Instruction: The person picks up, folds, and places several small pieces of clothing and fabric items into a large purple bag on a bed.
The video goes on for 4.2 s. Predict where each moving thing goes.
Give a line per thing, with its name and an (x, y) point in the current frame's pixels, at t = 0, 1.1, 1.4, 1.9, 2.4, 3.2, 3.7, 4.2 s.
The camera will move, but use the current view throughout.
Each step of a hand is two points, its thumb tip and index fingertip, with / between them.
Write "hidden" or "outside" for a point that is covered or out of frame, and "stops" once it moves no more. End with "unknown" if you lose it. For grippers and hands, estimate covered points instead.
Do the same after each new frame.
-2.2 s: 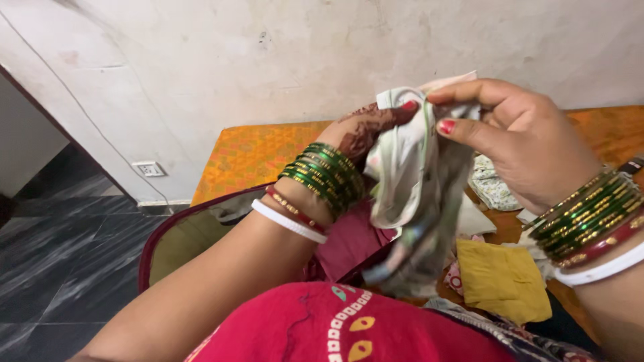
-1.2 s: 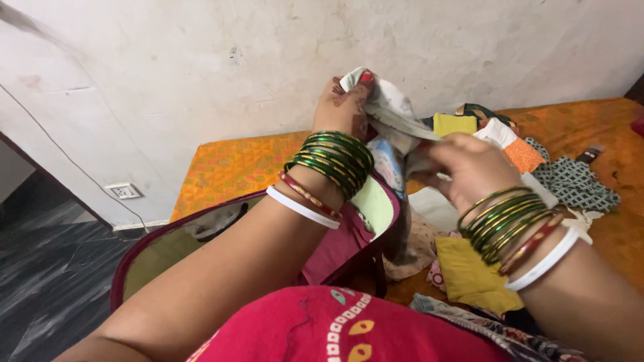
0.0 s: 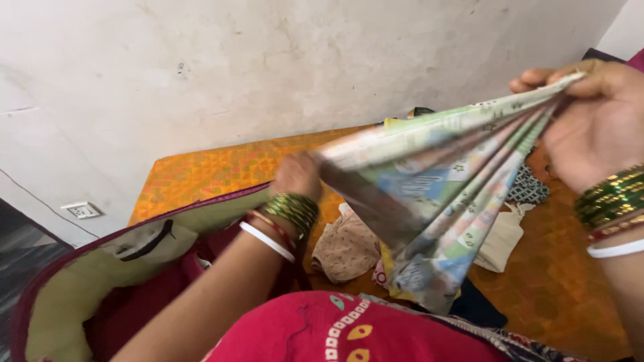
pastel rainbow-print baby garment: (435, 191) (395, 200) (386, 208) (387, 226) (373, 224) (362, 196) (374, 204) (370, 178)
left hand: (309, 174)/(308, 164) (298, 127)/(291, 116) (376, 140)/(389, 128) (385, 153)/(389, 142) (384, 172)/(385, 146) (342, 134)/(348, 114) (321, 130)/(324, 110) (337, 124)/(333, 93)
right hand: (578, 76)/(568, 79) (517, 122)/(509, 125) (426, 138)/(417, 138) (412, 168)/(391, 151) (404, 171)/(404, 169) (413, 168)/(417, 148) (440, 125)/(420, 119) (417, 149)/(428, 120)

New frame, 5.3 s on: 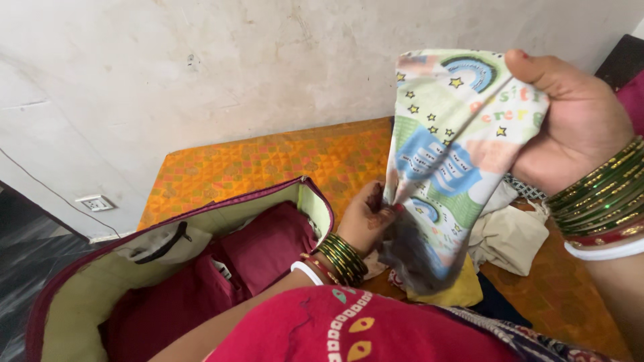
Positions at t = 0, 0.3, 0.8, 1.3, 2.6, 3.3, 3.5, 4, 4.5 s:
pastel rainbow-print baby garment: (448, 166) (453, 159) (452, 164) (457, 157) (401, 196) (385, 175) (383, 167) (310, 204) (258, 229)
left hand: (397, 210)/(395, 197) (376, 192)/(380, 199) (393, 217)/(394, 202) (368, 203)/(364, 198) (370, 133)/(374, 138) (335, 112)/(328, 75) (319, 108)/(312, 95) (229, 122)/(257, 134) (215, 196)/(213, 182)
right hand: (519, 50)/(481, 63) (535, 41)/(482, 51) (534, 42)/(485, 54) (576, 41)/(511, 46) (462, 123)/(449, 106) (418, 121)/(434, 104) (409, 109)/(421, 112) (275, 168)/(281, 160) (230, 229)/(231, 226)

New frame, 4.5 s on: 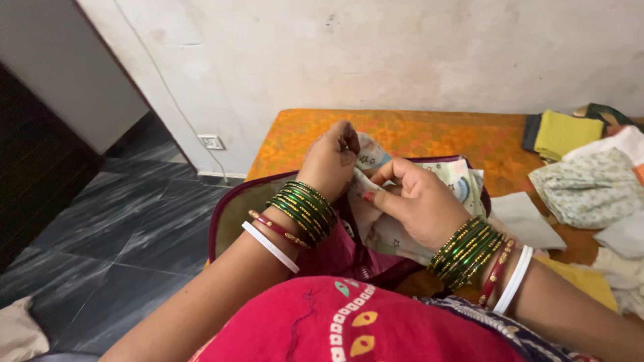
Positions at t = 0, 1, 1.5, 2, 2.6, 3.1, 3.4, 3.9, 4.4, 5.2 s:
pastel rainbow-print baby garment: (387, 201) (341, 221) (354, 225) (319, 226) (319, 237) (318, 245) (315, 244) (327, 242) (292, 237) (292, 237)
left hand: (346, 156)/(348, 142) (293, 238)/(302, 187) (298, 240)/(313, 189) (249, 249)/(266, 200) (272, 241)/(278, 218) (284, 239)/(281, 230) (279, 245)/(284, 229) (292, 266)/(297, 225) (434, 219)/(426, 214) (518, 296)/(514, 303)
right hand: (370, 193)/(369, 190) (362, 257)/(353, 248) (384, 228)/(410, 199) (349, 222)/(345, 201) (339, 230)/(339, 199) (350, 267)/(326, 205) (346, 261)/(323, 204) (371, 240)/(363, 192) (471, 177)/(465, 174) outside

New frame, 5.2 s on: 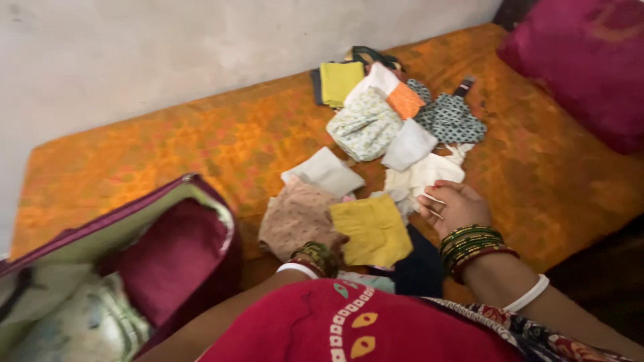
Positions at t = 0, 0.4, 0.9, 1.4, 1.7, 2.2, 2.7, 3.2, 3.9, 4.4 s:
yellow cuffed baby pants: (370, 230) (356, 229) (380, 183) (300, 186) (252, 201) (126, 259) (70, 286) (104, 270) (155, 240) (141, 298)
left hand: (349, 235)/(349, 242) (342, 231)/(337, 235) (348, 177)/(371, 168) (244, 182)/(273, 174) (195, 200)/(222, 183) (22, 252)/(68, 234) outside/(28, 247) outside/(30, 244) (2, 252)/(32, 234) (103, 331)/(108, 322)
right hand: (435, 188)/(440, 186) (457, 192)/(460, 188) (408, 207)/(417, 171) (368, 138)/(370, 127) (311, 163)/(297, 145) (201, 205)/(196, 199) (127, 214)/(120, 210) (180, 154)/(182, 147) (166, 184)/(162, 160) (177, 277)/(153, 250)

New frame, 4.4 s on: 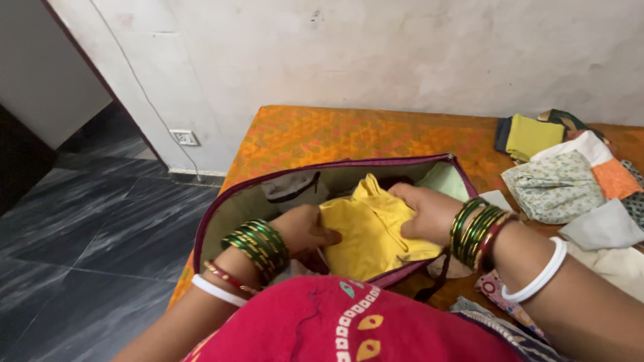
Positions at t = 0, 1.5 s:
left hand: (341, 239)/(336, 236) (378, 238)/(389, 220)
right hand: (399, 230)/(385, 203) (438, 218)/(440, 201)

